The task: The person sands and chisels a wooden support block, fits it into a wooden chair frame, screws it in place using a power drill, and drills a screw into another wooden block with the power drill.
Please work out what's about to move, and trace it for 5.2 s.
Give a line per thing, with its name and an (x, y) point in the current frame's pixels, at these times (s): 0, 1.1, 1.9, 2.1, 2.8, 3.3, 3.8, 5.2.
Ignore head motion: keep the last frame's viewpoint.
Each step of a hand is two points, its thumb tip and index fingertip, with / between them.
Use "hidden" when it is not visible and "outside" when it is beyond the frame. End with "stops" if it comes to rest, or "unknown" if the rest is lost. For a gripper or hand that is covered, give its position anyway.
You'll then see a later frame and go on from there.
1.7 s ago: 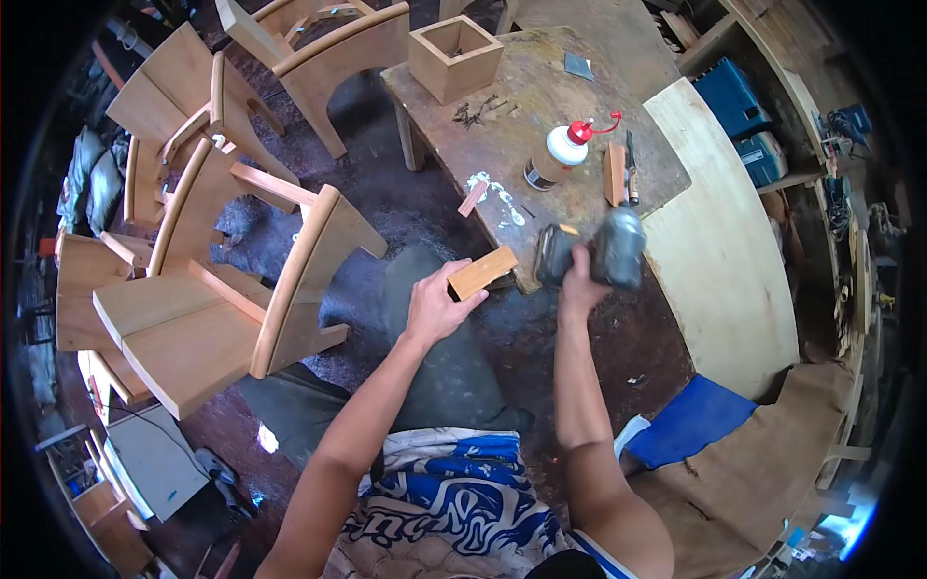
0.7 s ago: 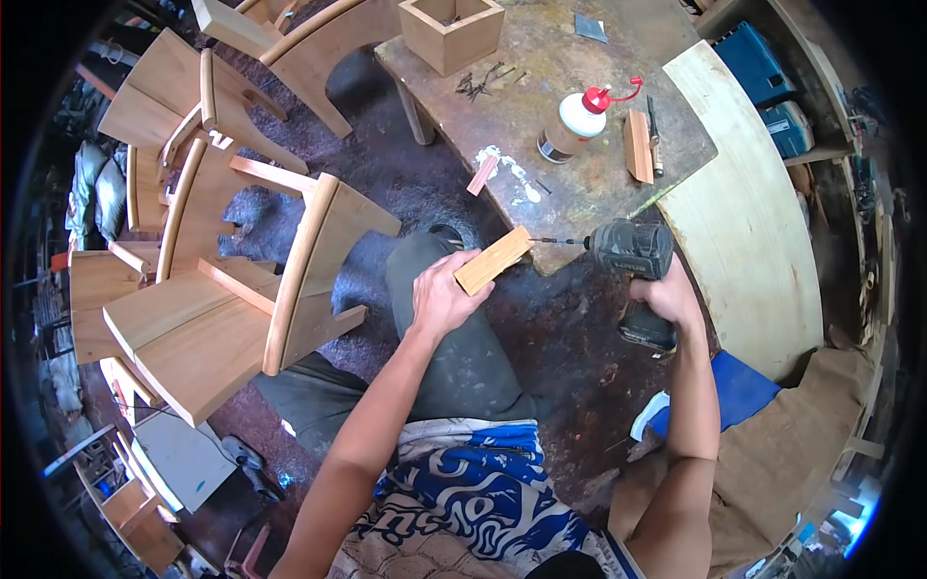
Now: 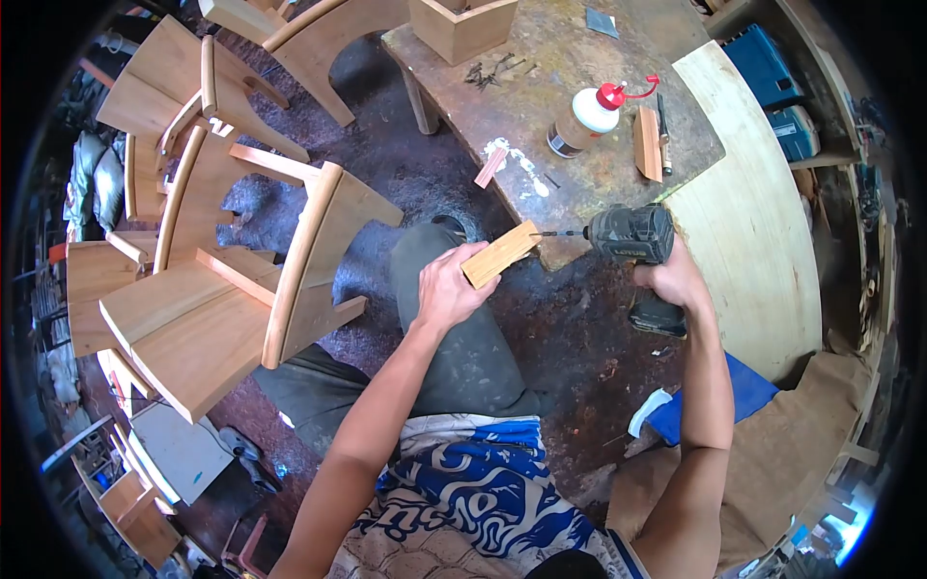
cordless power drill: (639, 253) (612, 233) (618, 230) (618, 230) (612, 233) (614, 238) (605, 234) (603, 233)
right hand: (639, 274)/(631, 242) (631, 251)/(618, 237) (628, 250)/(611, 225) (630, 251)/(613, 227) (629, 249)/(619, 236) (624, 251)/(620, 239) (608, 259)/(601, 232) (595, 260)/(591, 224)

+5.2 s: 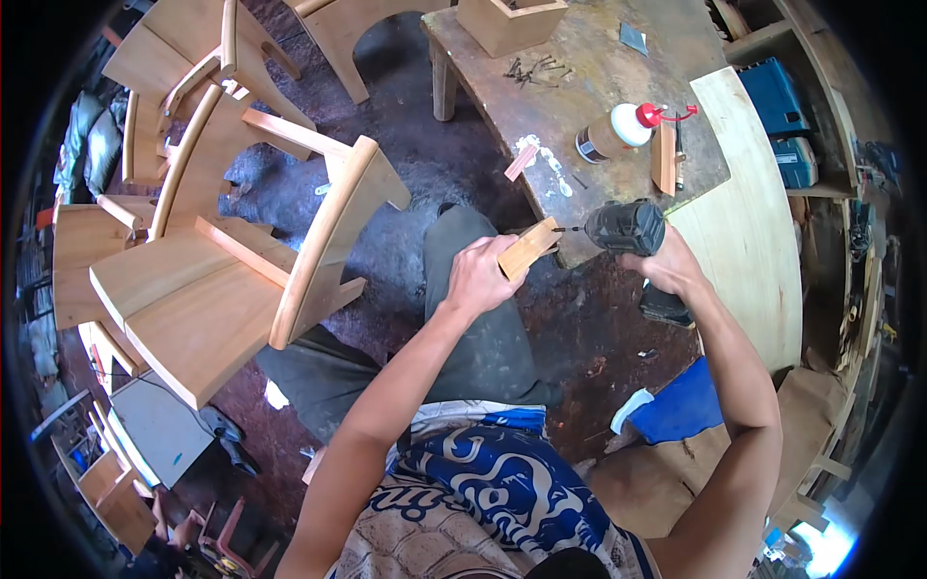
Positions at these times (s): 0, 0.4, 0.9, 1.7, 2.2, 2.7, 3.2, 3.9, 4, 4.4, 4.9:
small wooden support block: (529, 248) (529, 249) (529, 249) (528, 248) (525, 244) (490, 221) (525, 245) (531, 255) stops
cordless power drill: (632, 239) (641, 238) (640, 236) (633, 229) (649, 232) (668, 281) (658, 297) (638, 275) (639, 276) (641, 273) (637, 259)
left hand: (522, 268)/(514, 239) (524, 270)/(515, 242) (524, 270)/(516, 240) (523, 269)/(514, 241) (520, 264)/(510, 239) (460, 219)/(477, 217) (515, 260)/(508, 235) unknown
right hand: (623, 262)/(620, 230) (635, 270)/(626, 231) (645, 266)/(632, 231) (643, 253)/(633, 225) (653, 262)/(647, 227) (653, 291)/(663, 277) (645, 301)/(654, 290) (628, 295)/(628, 273) (628, 295)/(628, 271) (629, 292)/(630, 263) (627, 284)/(625, 252)

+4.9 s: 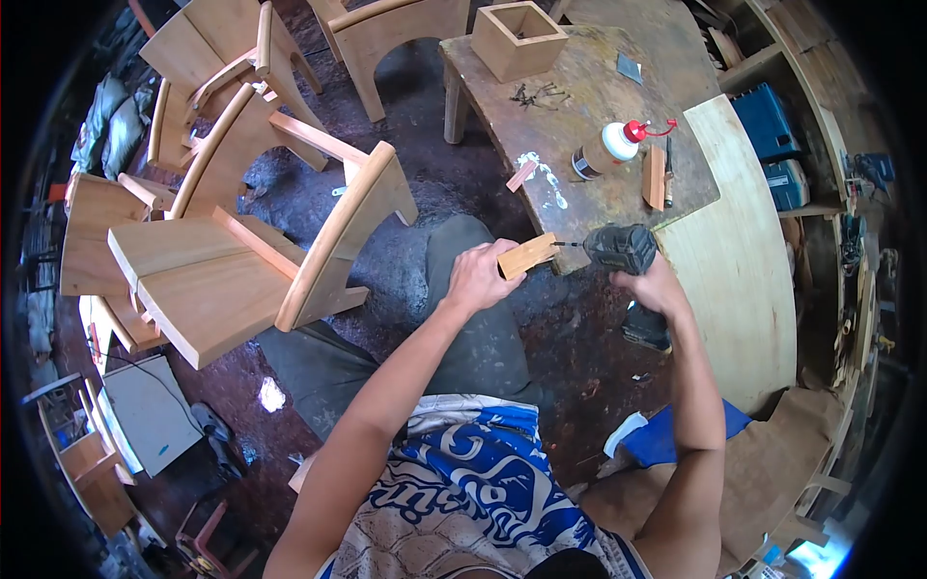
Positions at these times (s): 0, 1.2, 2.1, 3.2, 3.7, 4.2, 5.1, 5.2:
small wooden support block: (527, 255) (526, 255) (405, 267) (423, 289) (430, 296) (473, 264) (532, 244) (530, 243)
cordless power drill: (626, 262) (660, 265) (655, 211) (655, 211) (655, 211) (655, 211) (655, 212) (661, 221)
black screw: hidden hidden hidden (363, 287) (382, 299) (436, 257) (517, 244) (516, 245)
black screw: hidden hidden hidden (707, 144) (686, 139) (686, 139) (689, 142) (694, 148)
left hand: (522, 276)/(514, 247) (519, 275)/(511, 248) (430, 298)/(422, 254) (408, 303)/(413, 264) (431, 302)/(427, 265) (472, 274)/(464, 244) (543, 254)/(515, 233) (541, 255)/(512, 236)
right hand: (615, 280)/(614, 253) (646, 272)/(646, 263) (603, 229)/(608, 224) (711, 146)/(712, 139) (690, 136)/(684, 131) (690, 139)/(684, 134) (631, 205)/(644, 204) (641, 217)/(653, 217)

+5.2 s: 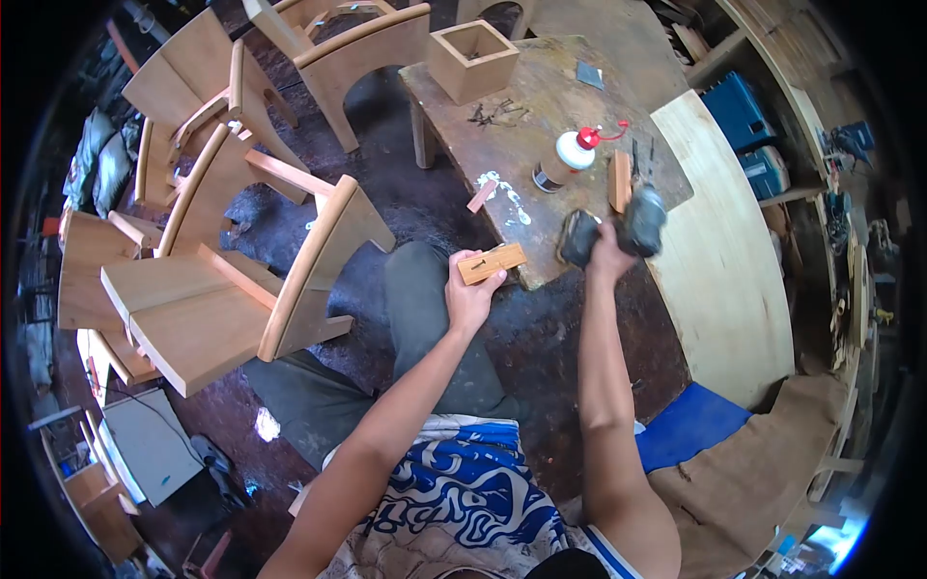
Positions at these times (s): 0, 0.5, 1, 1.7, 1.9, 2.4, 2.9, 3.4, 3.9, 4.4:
cordless power drill: (626, 226) (612, 304) (603, 285) (602, 275) (598, 258) (593, 237) stops
black screw: (652, 146) (531, 255) (519, 258) stops
right hand: (603, 224)/(616, 222) (604, 323)/(601, 297) (595, 306)/(590, 279) (599, 295)/(590, 271) (602, 281)/(584, 256) (601, 265)/(590, 253) (600, 266)/(589, 247) (590, 266)/(578, 241) (590, 265)/(575, 238) (596, 268)/(582, 249)

